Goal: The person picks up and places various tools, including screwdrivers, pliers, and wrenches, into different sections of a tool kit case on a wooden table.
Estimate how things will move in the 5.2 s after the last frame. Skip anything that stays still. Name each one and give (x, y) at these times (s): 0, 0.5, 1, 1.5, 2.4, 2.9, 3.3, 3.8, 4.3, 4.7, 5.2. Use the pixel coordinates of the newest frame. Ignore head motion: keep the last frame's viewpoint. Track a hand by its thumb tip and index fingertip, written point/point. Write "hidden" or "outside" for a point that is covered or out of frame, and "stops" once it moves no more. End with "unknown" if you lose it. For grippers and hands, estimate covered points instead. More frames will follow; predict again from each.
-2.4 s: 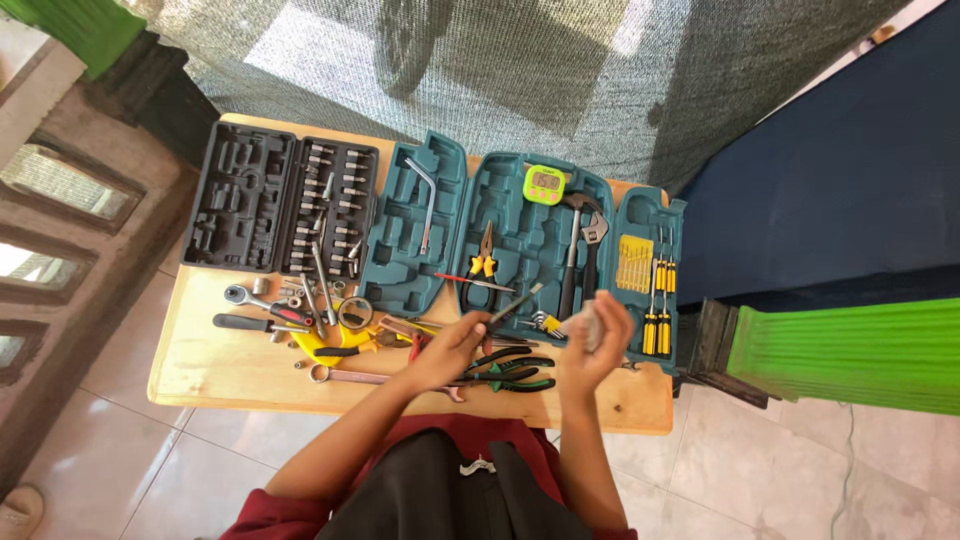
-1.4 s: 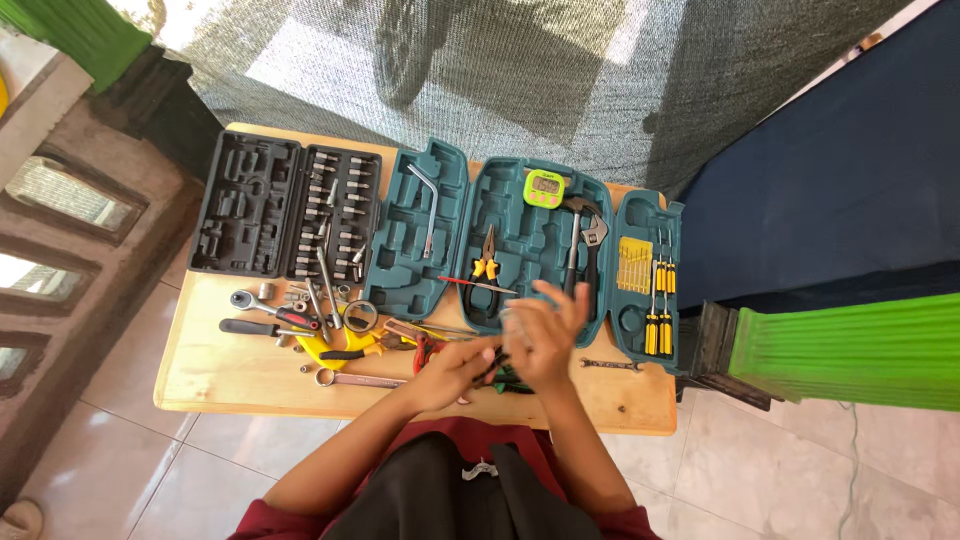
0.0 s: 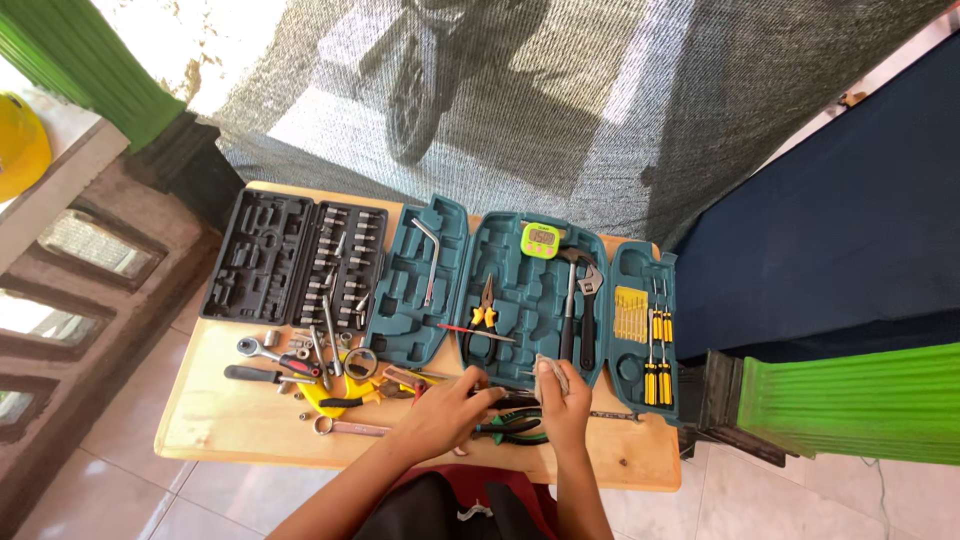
gray-beige cleaning rag: (552, 375) (587, 370) (563, 376) (589, 365) (520, 369) (587, 362) (586, 371) (601, 377) (591, 379) (584, 368) (533, 349)
black utility knife: (510, 395) (506, 367) (515, 399) (506, 354) (477, 356) (493, 361) (456, 303) (421, 248) (416, 263) stops
thin red-handled blade: (474, 332) (474, 332) (474, 332) (474, 332) (474, 332) (474, 332) (474, 332) (474, 332) (486, 320) (494, 291) (532, 338)
left hand: (486, 417)/(499, 391) (472, 375)/(474, 381) (497, 408)/(508, 389) (473, 364)/(485, 364) (470, 350)/(476, 342) (470, 378)/(480, 367) (401, 288)/(399, 285) (420, 270)/(416, 262) (453, 326)/(464, 314) (479, 338)/(481, 332) (511, 385)/(511, 377)
right hand: (546, 364)/(536, 370) (607, 368)/(593, 353) (558, 362)/(557, 359) (598, 365)/(601, 349) (515, 371)/(514, 360) (607, 364)/(598, 341) (603, 369)/(594, 352) (616, 374)/(611, 359) (605, 376)/(598, 361) (597, 367)/(588, 354) (533, 347)/(525, 335)

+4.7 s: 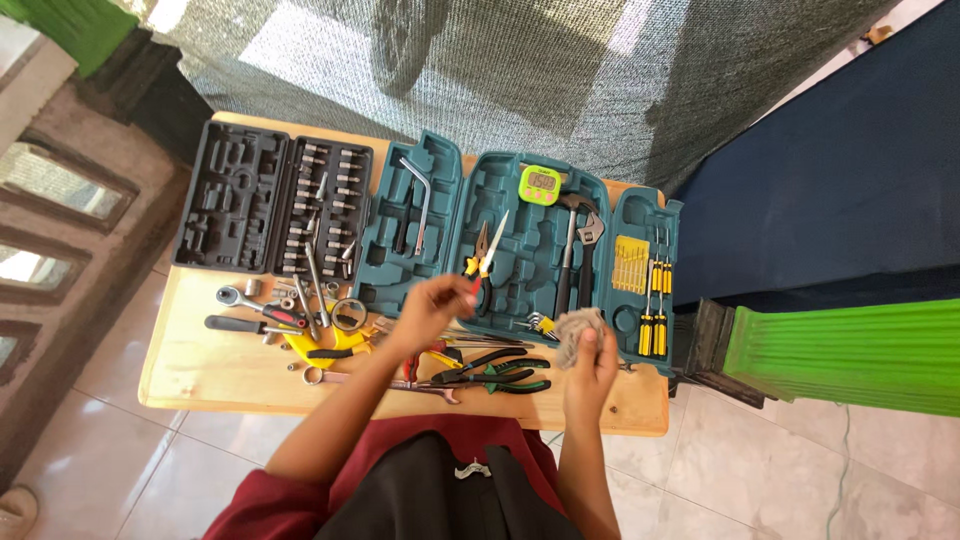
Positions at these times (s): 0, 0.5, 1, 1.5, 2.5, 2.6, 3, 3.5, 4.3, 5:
gray-beige cleaning rag: (579, 333) (527, 314) (527, 318) (503, 328) (536, 323) (536, 322) (536, 321) (537, 326) (525, 366) (592, 373)
thin red-handled blade: (487, 255) (527, 306) (523, 290) (479, 293) (395, 187) (401, 188) (396, 182) (389, 202) stops
left hand: (471, 302)/(473, 295) (504, 350)/(504, 343) (495, 338)/(496, 333) (480, 310)/(476, 309) (390, 209)/(390, 200) (395, 207)/(395, 197) (421, 213)/(413, 214) (417, 310)/(417, 299) (448, 382)/(442, 361) (460, 383)/(462, 369)
right hand: (592, 332)/(583, 319) (528, 313)/(520, 300) (522, 311)/(511, 309) (489, 330)/(487, 326) (525, 321)/(524, 320) (524, 319)/(523, 318) (525, 318)/(526, 316) (524, 326)/(535, 317) (518, 371)/(526, 353) (588, 377)/(589, 355)

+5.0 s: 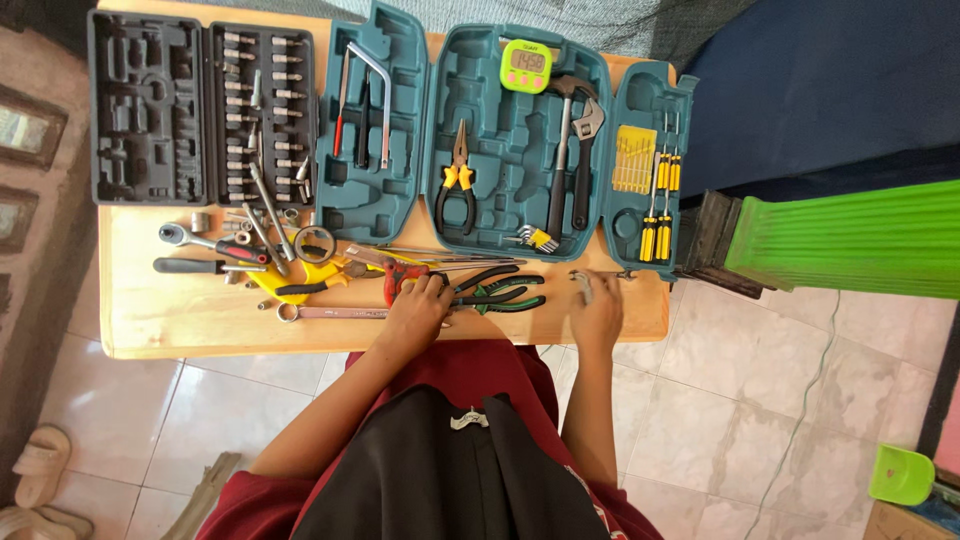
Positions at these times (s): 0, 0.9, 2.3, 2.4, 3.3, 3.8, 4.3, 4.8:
gray-beige cleaning rag: (585, 289) (539, 275) (510, 261) (520, 254) (532, 270) (558, 252) (527, 263) (481, 290)
long metal drill bit: (603, 274) (522, 272) (486, 285) (489, 287) (496, 289) (476, 263) (495, 279) (481, 273)
left hand: (446, 312)/(446, 297) (486, 313)/(487, 276) (464, 301)/(478, 287) (461, 302)/(473, 289) (446, 305)/(458, 293) (447, 281)/(455, 270) (483, 287)/(492, 268) (467, 273)/(460, 269)
right hand: (581, 294)/(581, 271) (529, 276)/(534, 265) (508, 261)/(511, 247) (521, 255)/(519, 246) (552, 247)/(525, 252) (596, 250)/(572, 218) (519, 266)/(513, 256) (460, 286)/(471, 287)

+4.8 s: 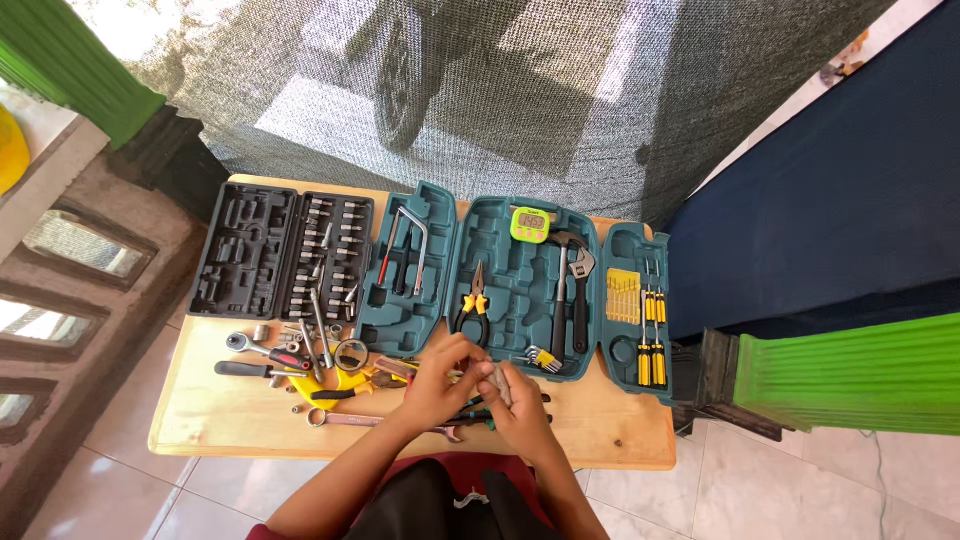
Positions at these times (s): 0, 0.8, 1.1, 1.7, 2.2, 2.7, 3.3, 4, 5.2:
gray-beige cleaning rag: (499, 384) (515, 388) (573, 359) (638, 304) (560, 348) (531, 371) (498, 373) (559, 378) (538, 402)
long metal drill bit: (499, 364) (479, 358) (563, 322) (635, 284) stops
roll of black tape: (351, 355) (351, 355) (351, 355) (351, 355) (351, 355) (364, 341) (481, 354) (490, 360) (504, 373)
left hand: (488, 366)/(482, 363) (455, 332)/(451, 334) (470, 347)/(464, 325) (422, 364)/(420, 342) (362, 356)/(368, 339) (370, 361)/(366, 323) (486, 384)/(484, 331) (468, 375)/(488, 329) (488, 390)/(484, 362)
right hand: (481, 379)/(491, 382) (496, 388)/(510, 372) (562, 354)/(567, 343) (628, 307)/(639, 294) (548, 345)/(553, 332) (519, 370)/(524, 355) (497, 384)/(504, 366) (573, 386)/(574, 358) (523, 394)/(530, 364)

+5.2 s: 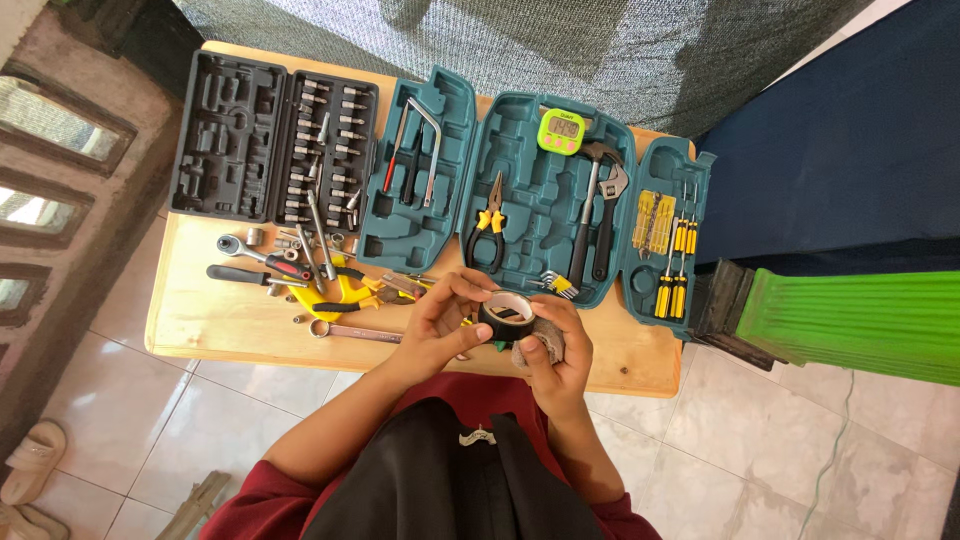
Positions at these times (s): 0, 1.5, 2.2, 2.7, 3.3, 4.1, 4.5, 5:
gray-beige cleaning rag: (540, 347) (653, 295) hidden hidden (618, 309) (489, 325) stops
roll of black tape: (507, 315) (647, 275) (637, 274) (631, 280) (639, 286) stops
left hand: (487, 330)/(486, 301) (449, 302)/(448, 259) (459, 308)/(463, 262) (464, 310)/(470, 264) (419, 299)/(416, 269) (304, 314)/(285, 306) (293, 265)/(279, 294) (308, 272)/(298, 292)
right hand: (525, 338)/(535, 306) (640, 289)/(654, 286) (628, 289)/(642, 266) (646, 279)/(642, 277) (603, 306)/(604, 285) (479, 325)/(479, 302) stops

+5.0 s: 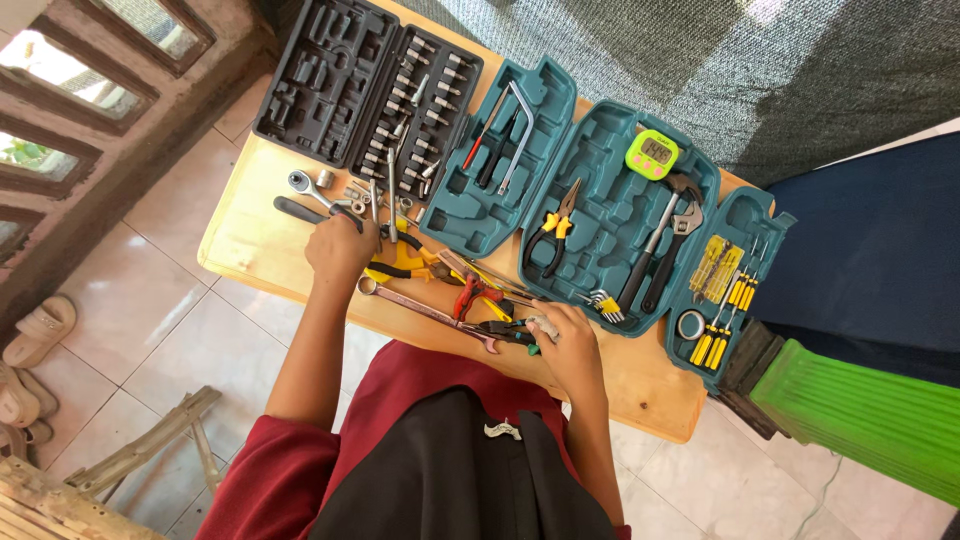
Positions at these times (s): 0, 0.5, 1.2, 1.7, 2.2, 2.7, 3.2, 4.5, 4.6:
gray-beige cleaning rag: (542, 327) (542, 327) (547, 325) (550, 304) (546, 304) (545, 302) (539, 293) (519, 270) (521, 270)
short silver socket extension: (420, 90) (420, 90) (420, 90) (420, 90) (420, 90) (382, 73) (345, 57) (339, 30) (325, 21)
left hand: (369, 222)/(352, 240) (384, 194)/(365, 192) (425, 171)/(425, 165) (424, 131)/(427, 133) (389, 135)/(415, 108) (419, 118)/(406, 108) (341, 73)/(335, 74) (338, 49)/(336, 48) (326, 41)/(322, 48)
right hand: (530, 324)/(536, 301) (530, 325)/(537, 302) (534, 322)/(540, 300) (540, 298)/(544, 281) (535, 297)/(537, 282) (532, 295)/(536, 280) (528, 287)/(529, 272) (509, 271)/(507, 252) (510, 269)/(509, 252)

